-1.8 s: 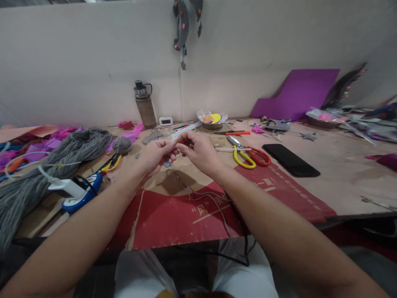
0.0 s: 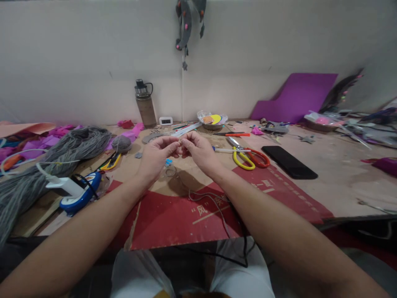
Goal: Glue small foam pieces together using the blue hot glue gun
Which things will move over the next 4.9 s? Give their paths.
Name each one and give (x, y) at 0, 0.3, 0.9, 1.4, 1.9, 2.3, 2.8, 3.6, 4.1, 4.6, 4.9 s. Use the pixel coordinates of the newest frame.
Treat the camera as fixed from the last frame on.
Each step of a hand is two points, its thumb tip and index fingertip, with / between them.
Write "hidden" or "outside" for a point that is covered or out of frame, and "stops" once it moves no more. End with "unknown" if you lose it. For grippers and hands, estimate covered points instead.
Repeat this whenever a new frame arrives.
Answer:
small blue foam star: (168, 162) (168, 162) (168, 162) (168, 162) (168, 162) (168, 162) (172, 162) (176, 147) (176, 145) (176, 148) (171, 142)
left hand: (181, 143)/(179, 141) (183, 144)/(179, 146) (182, 141)/(178, 148) (180, 138)/(180, 141) (184, 144)/(177, 152) (164, 160)/(164, 161) (165, 167)/(166, 164) (173, 147)/(172, 148) (174, 143)/(172, 144) (176, 145)/(175, 146) (169, 139)/(168, 140)
right hand: (180, 139)/(183, 143) (178, 142)/(183, 144) (175, 141)/(176, 141) (180, 137)/(177, 145) (175, 145)/(176, 141) (175, 153)/(178, 158) (174, 168)/(173, 166) (176, 154)/(180, 145) (179, 147)/(182, 140) (181, 143)/(183, 148) (174, 151)/(175, 158)

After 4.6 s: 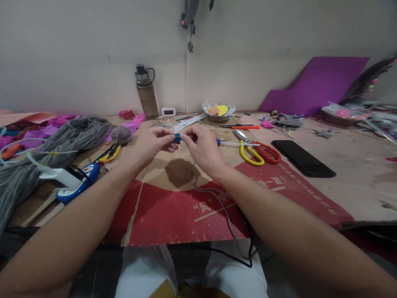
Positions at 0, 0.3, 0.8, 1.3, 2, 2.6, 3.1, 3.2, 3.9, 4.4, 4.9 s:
blue hot glue gun: (218, 142) (218, 142) (211, 144) (208, 145) (204, 113) (187, 120) (184, 121) (183, 122) (184, 122) (190, 120) (200, 132)
small blue foam star: (177, 138) (171, 131) (160, 127) (159, 126) (154, 130) (156, 127) (154, 128) (154, 129) (154, 128) (154, 127) (159, 131)
thin gray yarn strand: (195, 183) (194, 183) (183, 176) (180, 177) (175, 178) (182, 174) (183, 177) (183, 177) (183, 178) (182, 177) (179, 177)
left hand: (178, 136)/(177, 138) (170, 130)/(169, 130) (160, 127)/(159, 127) (161, 127)/(159, 127) (159, 130)/(158, 131) (160, 127)/(161, 129) (161, 127)/(160, 130) (161, 126)/(159, 130) (161, 127)/(160, 130) (161, 127)/(160, 129) (164, 129)/(163, 131)
right hand: (183, 134)/(185, 140) (175, 142)/(177, 150) (178, 135)/(179, 141) (205, 134)/(212, 137) (202, 129)/(201, 124) (186, 138)/(185, 128) (183, 139)/(182, 127) (183, 138)/(182, 127) (184, 138)/(182, 124) (186, 136)/(187, 123) unknown

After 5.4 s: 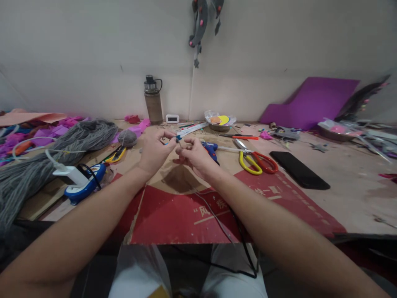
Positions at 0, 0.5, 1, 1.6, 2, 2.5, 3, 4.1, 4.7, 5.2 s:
small blue foam star: (178, 139) (180, 143) (182, 146) (183, 149) (184, 149) (184, 148) (183, 149) (181, 148) (183, 152) (180, 148)
left hand: (174, 139)/(175, 139) (183, 140)/(178, 142) (185, 142)/(181, 144) (186, 146)/(184, 147) (186, 147)/(185, 147) (186, 146)/(186, 147) (186, 146)/(184, 149) (182, 144)/(180, 148) (184, 148)/(184, 148) (180, 144)/(180, 146)
right hand: (175, 150)/(185, 140) (184, 141)/(184, 143) (185, 139)/(184, 142) (184, 143)/(185, 146) (184, 144)/(186, 146) (185, 141)/(187, 146) (183, 143)/(185, 146) (184, 144)/(184, 144) (186, 147)/(186, 149) (185, 145)/(187, 149)

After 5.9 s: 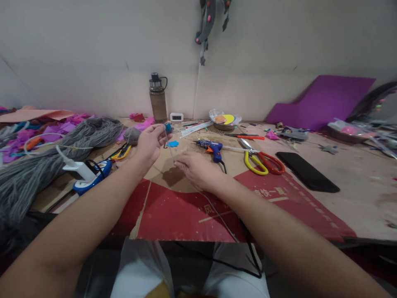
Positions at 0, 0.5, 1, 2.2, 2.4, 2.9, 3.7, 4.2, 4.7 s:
blue hot glue gun: (213, 148) (213, 148) hidden (192, 128) stops
small blue foam star: (168, 128) (159, 122) (164, 125) (171, 130) stops
thin gray yarn strand: (192, 188) (176, 175) stops
left hand: (165, 125)/(163, 126) (156, 119)/(154, 120) (161, 121)/(159, 122) (170, 128)/(169, 130) stops
right hand: (174, 163)/(178, 172) (207, 139)/(211, 139) unknown

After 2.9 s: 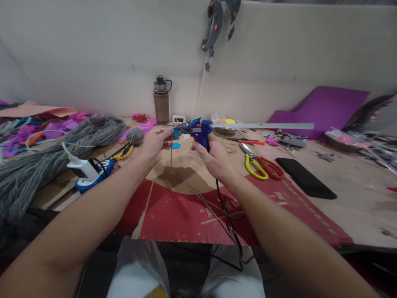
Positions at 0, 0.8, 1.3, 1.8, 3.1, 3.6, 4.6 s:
blue hot glue gun: (200, 131) (201, 130) (201, 130) (201, 130) (201, 130) (201, 130) (215, 153)
right hand: (195, 142)/(194, 140) (195, 143)/(193, 140) (195, 142)/(193, 139) (195, 143)/(194, 139) (195, 143)/(193, 137) (195, 143)/(194, 139) (215, 140)/(219, 146)

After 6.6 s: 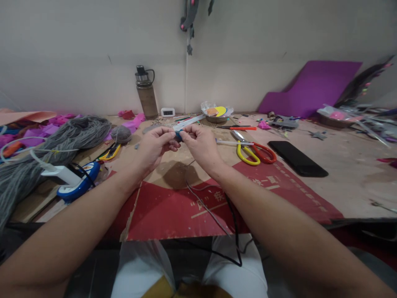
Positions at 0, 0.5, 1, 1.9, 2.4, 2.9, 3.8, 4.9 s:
blue hot glue gun: (215, 141) (215, 141) (215, 141) (215, 141) (215, 141) (204, 135) (179, 122) (177, 127)
small blue foam star: (178, 137) (178, 139) (176, 141) (174, 139) (161, 129) (155, 129) (156, 132) (158, 132)
thin gray yarn strand: (187, 181) (187, 182) (187, 182) (187, 181) (186, 178) (179, 166) stops
left hand: (176, 134)/(175, 134) (179, 134)/(176, 136) (177, 135)/(176, 138) (175, 134)/(173, 135) (160, 127)/(156, 128) (154, 126)/(151, 126) (156, 127)/(153, 131) (158, 127)/(155, 130)
right hand: (181, 131)/(180, 137) (178, 134)/(178, 140) (179, 137)/(178, 139) (179, 138)/(180, 136) (173, 160)/(173, 168) unknown

